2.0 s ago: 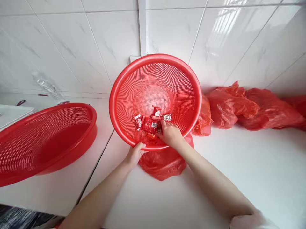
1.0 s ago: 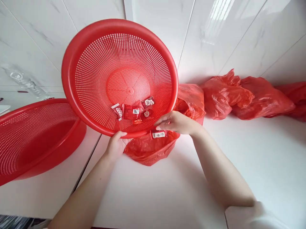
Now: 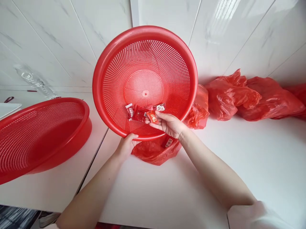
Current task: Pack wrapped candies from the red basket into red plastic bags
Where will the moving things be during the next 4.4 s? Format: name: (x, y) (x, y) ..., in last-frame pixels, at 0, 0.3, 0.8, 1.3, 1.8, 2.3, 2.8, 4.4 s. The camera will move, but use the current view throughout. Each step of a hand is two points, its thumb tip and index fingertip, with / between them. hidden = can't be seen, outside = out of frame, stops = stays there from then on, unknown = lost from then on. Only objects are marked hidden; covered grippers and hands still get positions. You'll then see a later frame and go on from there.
red perforated plastic basket: (145, 84) (143, 84) (141, 85) (140, 84) (136, 83) (130, 84) (131, 79) (135, 91)
small orange candy: (153, 117) (153, 116) (159, 120) (156, 120) (155, 142) (155, 142) (155, 142) hidden
red candy with round white logo: hidden hidden hidden hidden (155, 116) (153, 120) (156, 118) (158, 142)
red packet with gold print: (141, 114) (141, 114) (141, 114) (141, 114) (141, 114) (141, 114) (141, 114) (156, 115)
left hand: (139, 135)/(142, 124) (138, 133)/(142, 124) (137, 133)/(140, 124) (137, 133)/(141, 126) (137, 133)/(142, 127) (134, 131)/(139, 124) (134, 131)/(139, 122) (137, 132)/(142, 127)
right hand: (155, 113)/(149, 115) (153, 121)/(149, 118) (154, 116)/(151, 117) (156, 114)/(152, 115) (154, 122)/(153, 122) (152, 127)/(152, 129) (157, 127)/(151, 122) (158, 113)/(154, 115)

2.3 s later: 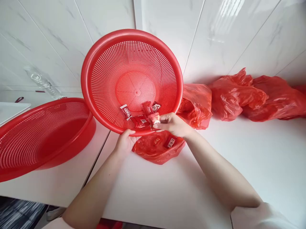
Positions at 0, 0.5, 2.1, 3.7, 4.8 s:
red perforated plastic basket: (132, 83) (133, 78) (138, 90) hidden (144, 86)
red candy with round white logo: (154, 119) (158, 117) (160, 141) hidden hidden
red packet with gold print: (140, 122) (140, 122) (157, 115) hidden hidden
pink snack packet: (147, 107) (147, 107) (147, 107) (147, 107) (162, 132)
right hand: (154, 126)/(154, 129) (159, 127)/(152, 121) (160, 113)/(156, 114) (164, 164)/(152, 147) (170, 127)/(174, 128)

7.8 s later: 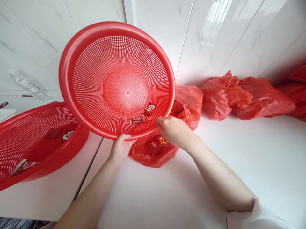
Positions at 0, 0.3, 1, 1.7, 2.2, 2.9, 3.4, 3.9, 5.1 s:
red perforated plastic basket: (118, 81) (142, 78) (126, 80) (138, 83) (135, 82) (135, 84) (118, 90) (153, 72) (52, 120)
slim red and white candy: (137, 121) (143, 126) (144, 138) (144, 149) stops
dark red candy with white print: (150, 109) (150, 109) (150, 109) (150, 125) (157, 144) (153, 148) stops
left hand: (131, 134)/(134, 127) (139, 140)/(142, 126) (133, 136)/(137, 126) (135, 131)/(136, 120) (133, 129)/(141, 127) (133, 130)/(139, 124) (123, 131)/(125, 126) (104, 128)/(96, 117) unknown
right hand: (161, 125)/(161, 130) (147, 132)/(142, 124) (152, 125)/(150, 127) (151, 126)/(146, 126) (163, 142)/(158, 132) (172, 146)/(182, 142) (160, 128)/(148, 117) (178, 102)/(177, 97) (148, 129)/(147, 124)

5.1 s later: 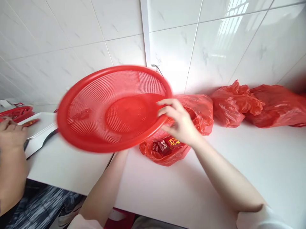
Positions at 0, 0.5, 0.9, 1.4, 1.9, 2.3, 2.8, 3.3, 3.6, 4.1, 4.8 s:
red perforated plastic basket: (116, 109) (67, 148) (73, 132) stops
red plastic bag: (165, 147) (165, 147) (165, 147) (166, 144) (161, 136) (167, 127) (152, 118) (150, 126) (153, 130) (159, 130) (175, 138)
right hand: (160, 123)/(159, 118) (99, 156)/(99, 148) (112, 164)/(105, 157) (180, 135)/(184, 136) (188, 114)/(188, 117) (210, 83)/(202, 80) (171, 111)/(166, 107) (172, 126)/(169, 128) (172, 109)/(164, 102) (183, 113)/(178, 111) (173, 138)/(171, 123)

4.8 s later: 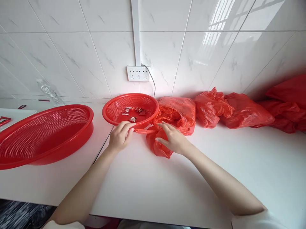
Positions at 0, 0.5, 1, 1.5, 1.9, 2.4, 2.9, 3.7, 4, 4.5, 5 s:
red plastic bag: (160, 142) (215, 153) (289, 141) (289, 141) (289, 141) hidden hidden hidden hidden hidden hidden
red plastic bag: hidden hidden hidden (168, 116) (164, 117) (165, 127) (168, 130) (160, 171) (155, 152) (151, 152) (152, 154)
left hand: (131, 129)/(135, 125) (143, 145)/(148, 145) (146, 147)/(151, 147) (145, 146)/(150, 148) (146, 148)/(151, 149) (148, 132)/(146, 121) (159, 149)/(160, 139) (142, 169)/(141, 170) (144, 153)/(139, 163) (148, 157)/(148, 153) (140, 156)/(152, 151)
right hand: (160, 140)/(158, 126) (230, 148)/(220, 142) unknown

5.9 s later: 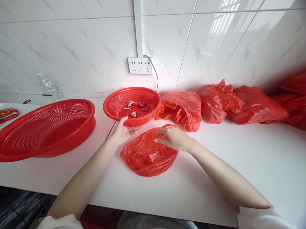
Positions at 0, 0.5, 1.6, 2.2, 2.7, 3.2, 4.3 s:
red perforated plastic basket: (132, 106) (127, 94) (140, 94) (132, 93) (140, 90) (133, 90) (138, 93)
dark red packet with circle pattern: hidden (145, 96) (150, 130) (156, 131) (153, 140) stops
pink and white wrapped candy: hidden hidden hidden hidden (148, 127) (157, 121) (156, 145)
small brown and white candy: (133, 114) (133, 114) (133, 114) (133, 114) (133, 114) (133, 114) (163, 134)
left hand: (130, 118)/(138, 122) (129, 128)/(133, 125) (138, 136)/(145, 130) (135, 132)/(143, 126) (138, 135)/(143, 129) (134, 132)/(141, 124) (136, 133)/(143, 124)
right hand: (157, 139)/(156, 135) (160, 121)/(158, 122) (150, 142)/(146, 132) (157, 131)/(154, 132) (151, 139)/(145, 130) (158, 122)/(154, 120) (160, 128)/(158, 129)

